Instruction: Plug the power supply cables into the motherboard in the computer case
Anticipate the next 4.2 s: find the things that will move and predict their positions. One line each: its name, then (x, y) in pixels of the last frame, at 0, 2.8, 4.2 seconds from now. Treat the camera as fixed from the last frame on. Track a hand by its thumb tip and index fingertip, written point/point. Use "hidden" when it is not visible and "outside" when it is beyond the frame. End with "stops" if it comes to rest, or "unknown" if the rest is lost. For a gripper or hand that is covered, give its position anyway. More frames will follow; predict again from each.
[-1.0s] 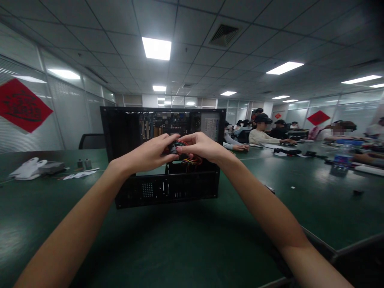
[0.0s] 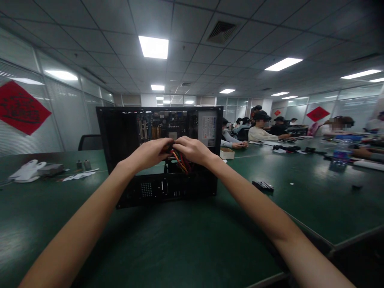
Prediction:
multicolored power supply cable bundle: (181, 159) (174, 165) (171, 163)
left hand: (170, 154)/(173, 143) (167, 159)/(168, 162) (168, 159)/(169, 159)
right hand: (178, 150)/(173, 150) (182, 162)/(181, 160) (175, 159)/(172, 158)

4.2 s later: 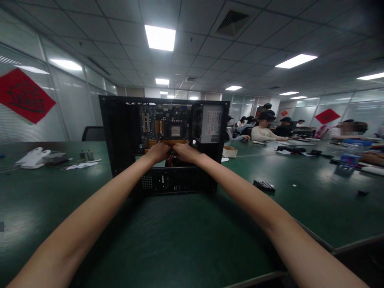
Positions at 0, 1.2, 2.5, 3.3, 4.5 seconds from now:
right hand: (176, 154)/(174, 152) (176, 154)/(173, 151) (177, 155)/(175, 151) (183, 153)/(181, 153) (183, 152)/(184, 154)

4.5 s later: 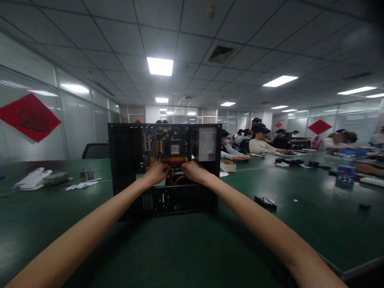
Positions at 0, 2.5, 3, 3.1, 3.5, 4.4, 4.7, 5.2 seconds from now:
black computer case: (166, 170) (146, 168) (146, 169) (147, 169) (152, 169) (156, 171) (159, 169) (161, 169)
right hand: (183, 170)/(184, 171) (112, 209)/(115, 198) (111, 214)/(117, 205) (113, 214)/(119, 206) (128, 216)/(139, 207) (177, 205)/(186, 201) (191, 194)/(195, 192) (194, 192)/(200, 193)

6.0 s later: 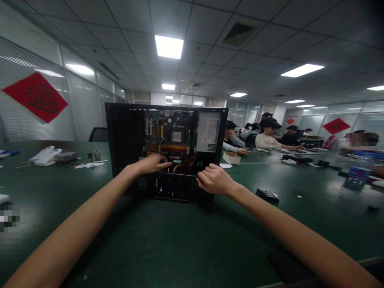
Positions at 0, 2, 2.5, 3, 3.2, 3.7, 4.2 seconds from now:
multicolored power supply cable bundle: (182, 166) (191, 175) (192, 166) (191, 159) (191, 161) (188, 157) (180, 159)
right hand: (197, 178)/(203, 180) (172, 165)/(185, 170) (179, 139)/(189, 154) (180, 141)/(186, 151) (180, 142)/(186, 152) (183, 132)/(186, 145) (184, 148)/(179, 147)

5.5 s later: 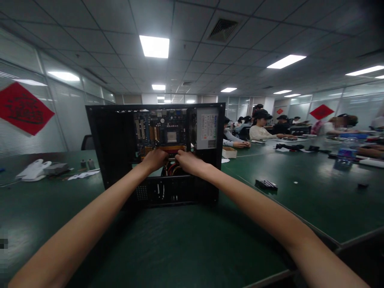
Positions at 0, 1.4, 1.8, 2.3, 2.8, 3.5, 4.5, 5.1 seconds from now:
black computer case: (159, 156) (159, 156) (159, 156) (159, 156) (159, 156) (159, 156) (167, 155) (167, 153)
left hand: (166, 161)/(166, 162) (166, 161)/(166, 163) (167, 160)/(167, 163) (166, 160)/(168, 164) (166, 160)/(168, 164) (166, 160)/(168, 164) (163, 170)/(157, 181) (159, 156)/(157, 167)
right hand: (180, 162)/(177, 162) (177, 162)/(173, 161) (177, 160)/(174, 161) (181, 161)/(176, 161) (181, 161)/(177, 160) (181, 161)/(178, 160) (206, 174)/(200, 173) (194, 170)/(196, 170)

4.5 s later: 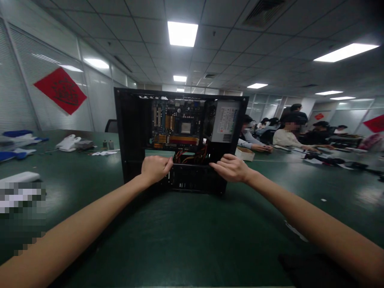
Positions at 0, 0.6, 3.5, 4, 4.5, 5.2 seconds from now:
black computer case: (178, 142) (178, 141) (168, 145) (172, 141) stops
multicolored power supply cable bundle: (185, 157) (185, 157) (171, 155) (176, 153) (175, 153) (182, 155)
left hand: (173, 158)/(166, 167) (170, 144)/(167, 155) (153, 151)/(148, 154) (164, 153)/(162, 152) (162, 149)/(160, 154) (162, 155)/(161, 155)
right hand: (215, 169)/(209, 167) (203, 164)/(206, 164) (180, 178)/(190, 178) (202, 165)/(208, 167) (200, 167)/(206, 168) (200, 169)/(205, 169)

